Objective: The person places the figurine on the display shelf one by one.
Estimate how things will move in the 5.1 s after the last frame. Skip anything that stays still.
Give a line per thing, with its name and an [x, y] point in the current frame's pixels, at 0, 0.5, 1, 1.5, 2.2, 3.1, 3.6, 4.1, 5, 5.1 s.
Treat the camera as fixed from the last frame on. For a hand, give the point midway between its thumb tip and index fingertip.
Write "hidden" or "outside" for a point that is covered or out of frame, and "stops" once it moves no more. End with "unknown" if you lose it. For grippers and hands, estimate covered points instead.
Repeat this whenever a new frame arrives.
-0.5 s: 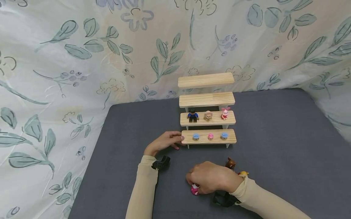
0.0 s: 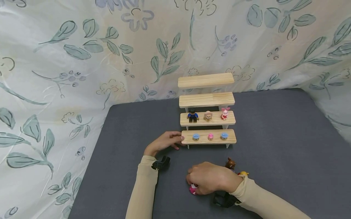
pink bear figurine with white hat: [193, 189] [190, 182] [190, 175] [193, 164] [196, 150] [209, 127] [216, 121] [220, 106] [225, 88] [225, 87]
right hand: [196, 191] [191, 185] [193, 178] [195, 167] [198, 154] [215, 130] [222, 124] [225, 106] [229, 87] [229, 86]

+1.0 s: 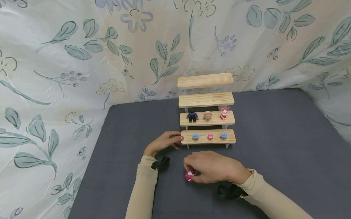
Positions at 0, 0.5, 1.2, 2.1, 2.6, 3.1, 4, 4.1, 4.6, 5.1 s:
pink bear figurine with white hat: [190, 175] [193, 164] [195, 150] [209, 128] [215, 121] [219, 107] [224, 88] stops
right hand: [193, 178] [195, 167] [198, 154] [214, 130] [221, 124] [225, 106] [229, 87] [229, 86] [229, 86] [227, 88]

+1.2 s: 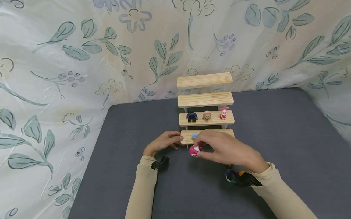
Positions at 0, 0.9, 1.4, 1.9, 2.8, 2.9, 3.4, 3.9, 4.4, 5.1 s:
pink bear figurine with white hat: [195, 150] [208, 128] [214, 121] [218, 107] [224, 88] [223, 87] [224, 88] [223, 90] [222, 92] [223, 93]
right hand: [197, 154] [214, 130] [221, 124] [224, 106] [228, 87] [228, 86] [228, 86] [226, 88] stops

